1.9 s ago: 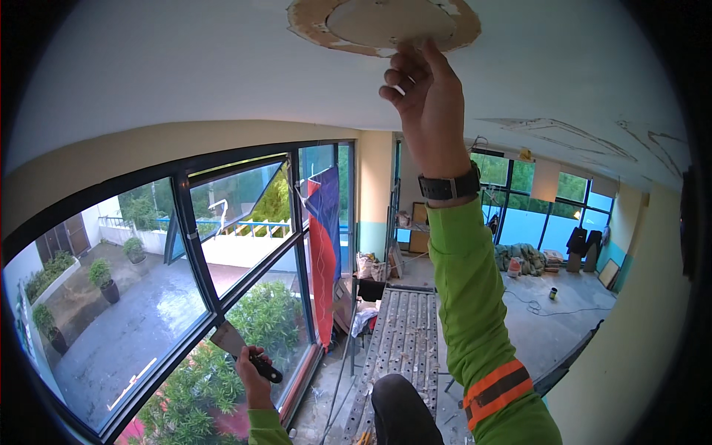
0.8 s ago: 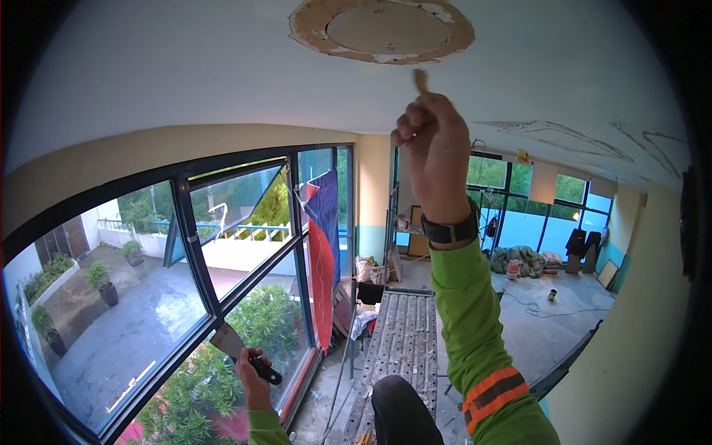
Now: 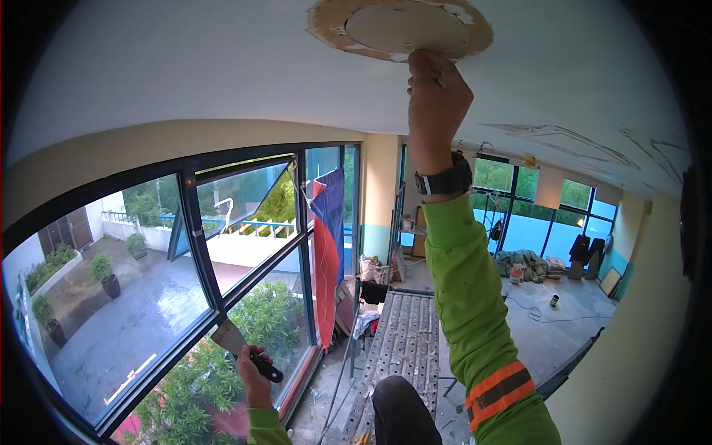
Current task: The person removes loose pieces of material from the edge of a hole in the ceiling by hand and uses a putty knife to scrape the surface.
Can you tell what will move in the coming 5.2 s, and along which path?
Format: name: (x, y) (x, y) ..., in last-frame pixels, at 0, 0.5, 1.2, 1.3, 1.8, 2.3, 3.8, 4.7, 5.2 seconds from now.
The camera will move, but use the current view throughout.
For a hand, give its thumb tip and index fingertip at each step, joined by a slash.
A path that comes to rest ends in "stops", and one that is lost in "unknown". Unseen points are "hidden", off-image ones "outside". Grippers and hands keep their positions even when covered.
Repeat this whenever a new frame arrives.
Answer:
putty knife with black handle: (245, 349) (244, 350) (244, 350) (243, 350) (243, 350) (242, 350) (241, 349) (248, 333) (332, 335)
left hand: (244, 346)/(252, 348) (244, 346)/(252, 348) (243, 345)/(252, 347) (242, 346)/(251, 348) (243, 346)/(251, 347) (242, 345)/(252, 347) (241, 345)/(250, 347) (252, 335)/(264, 332) (290, 166)/(284, 158)
right hand: (415, 59)/(415, 59) (407, 51)/(402, 55) (404, 63)/(406, 62) (391, 58)/(396, 56) (398, 20)/(418, 16) (406, 27)/(414, 21) (405, 20)/(400, 22) (296, 342)/(297, 316) (327, 359)/(328, 360)

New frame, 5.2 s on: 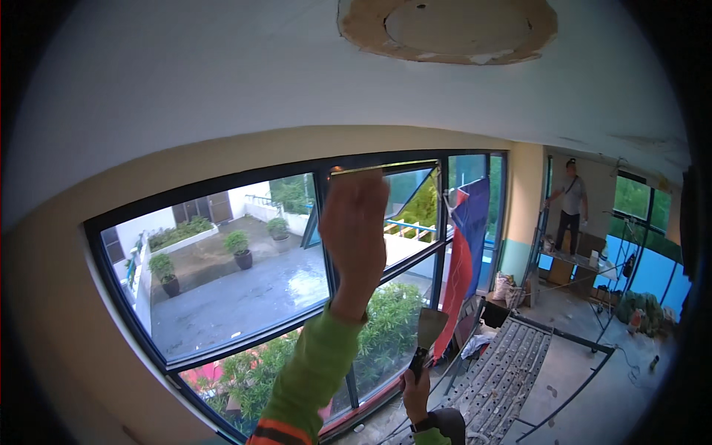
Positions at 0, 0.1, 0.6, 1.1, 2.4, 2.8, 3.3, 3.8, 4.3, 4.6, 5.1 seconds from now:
putty knife with black handle: (422, 349) (416, 348) (398, 363) hidden hidden hidden (401, 374) (391, 362) stops
curled strip of drywall paper: hidden hidden hidden hidden hidden hidden (382, 45) (415, 58) (477, 135) (468, 205) hidden
left hand: (376, 185)/(372, 177) (384, 101)/(374, 86) (389, 52)/(373, 40) (377, 44)/(378, 41) (386, 45)/(380, 43) (374, 48)/(368, 45) (385, 52)/(386, 55) (421, 99)/(415, 97) (463, 157)/(452, 157) (469, 179)/(466, 168) (490, 98)/(486, 91)
right hand: (407, 371)/(408, 373) (404, 369)/(404, 373) (391, 374)/(391, 378) (395, 374)/(393, 377) (395, 376)/(395, 377) (397, 376)/(396, 377) (393, 377)/(396, 379) (389, 380)/(390, 383) stops

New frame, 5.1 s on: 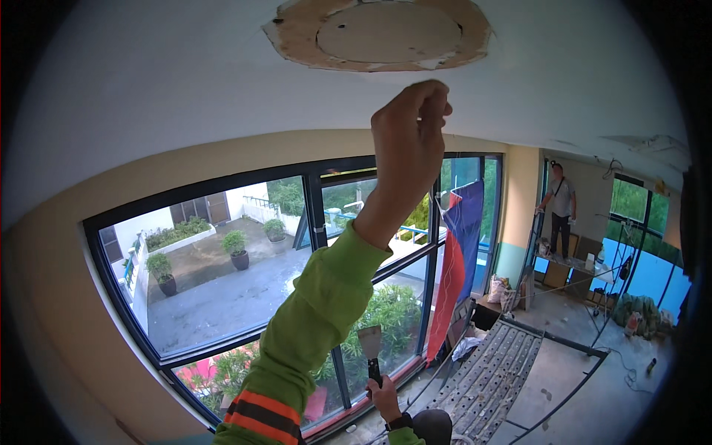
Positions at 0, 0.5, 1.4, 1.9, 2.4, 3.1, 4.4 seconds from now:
putty knife with black handle: (373, 360) (375, 375) hidden hidden (377, 375) (375, 372) (371, 359)
left hand: (451, 103)/(447, 96) (458, 62)/(450, 53) (456, 58)/(449, 55) (461, 58)/(452, 60) (478, 89)/(471, 89) (452, 63)/(448, 55) (463, 85)/(460, 81)

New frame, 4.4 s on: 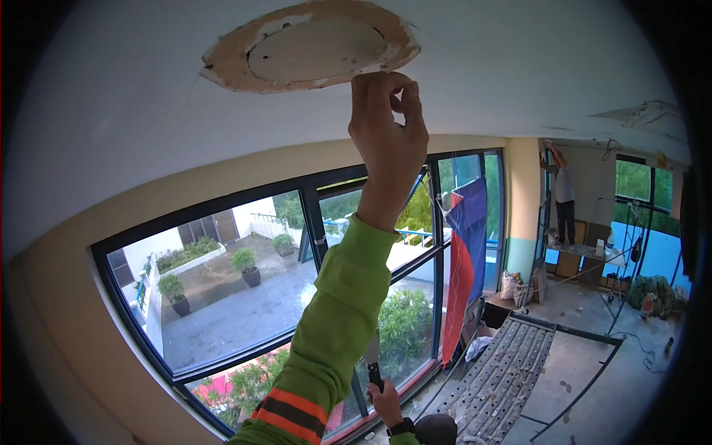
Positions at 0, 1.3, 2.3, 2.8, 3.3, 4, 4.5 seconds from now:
left hand: (413, 84)/(408, 80) (402, 57)/(406, 61) (407, 55)/(406, 59) (411, 64)/(415, 67) (405, 63)/(405, 65) stops

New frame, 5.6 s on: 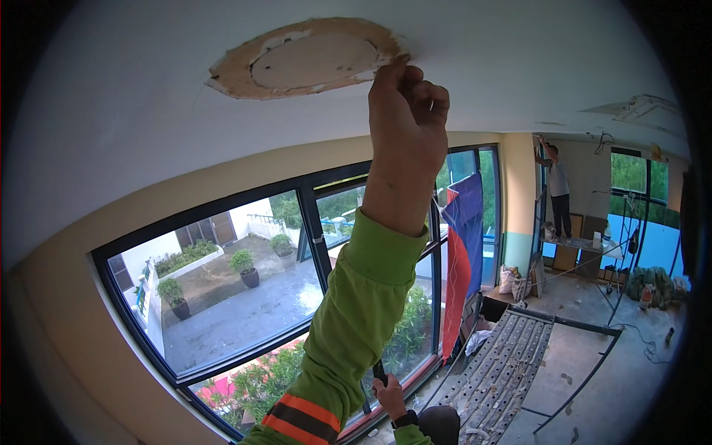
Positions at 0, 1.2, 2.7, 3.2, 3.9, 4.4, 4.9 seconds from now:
left hand: (403, 64)/(402, 66) (411, 63)/(411, 68) (407, 62)/(407, 70) (413, 64)/(415, 71) (410, 57)/(405, 67) (351, 86)/(358, 83) (408, 66)/(407, 70)

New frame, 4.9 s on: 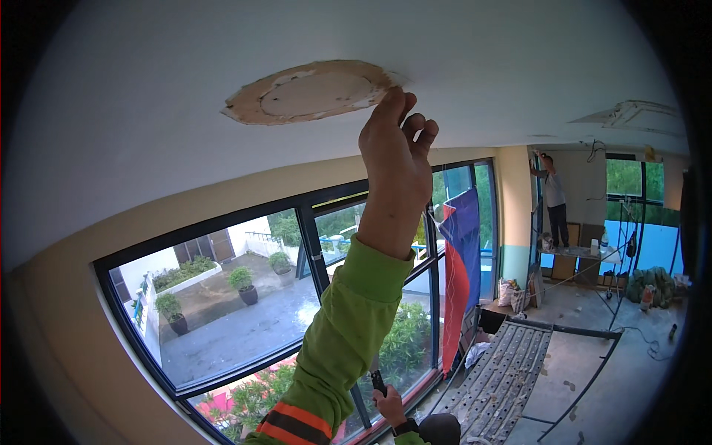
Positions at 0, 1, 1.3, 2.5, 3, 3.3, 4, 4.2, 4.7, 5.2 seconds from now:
putty knife with black handle: (375, 373) (377, 372) (382, 375) (349, 370) (339, 374) (330, 374) stops
left hand: (398, 93)/(397, 96) (379, 121)/(384, 132) (375, 170)/(379, 161) (351, 364)/(357, 366) (338, 367)/(343, 368) (328, 367)/(335, 368) stops
right hand: (375, 390)/(380, 392) (376, 390)/(381, 392) (380, 391)/(383, 392) (427, 307)/(433, 306) (281, 103)/(292, 86) (285, 95)/(292, 91) (289, 105)/(294, 106) (289, 97)/(297, 92) (281, 91)/(282, 96) (353, 119)/(348, 114)

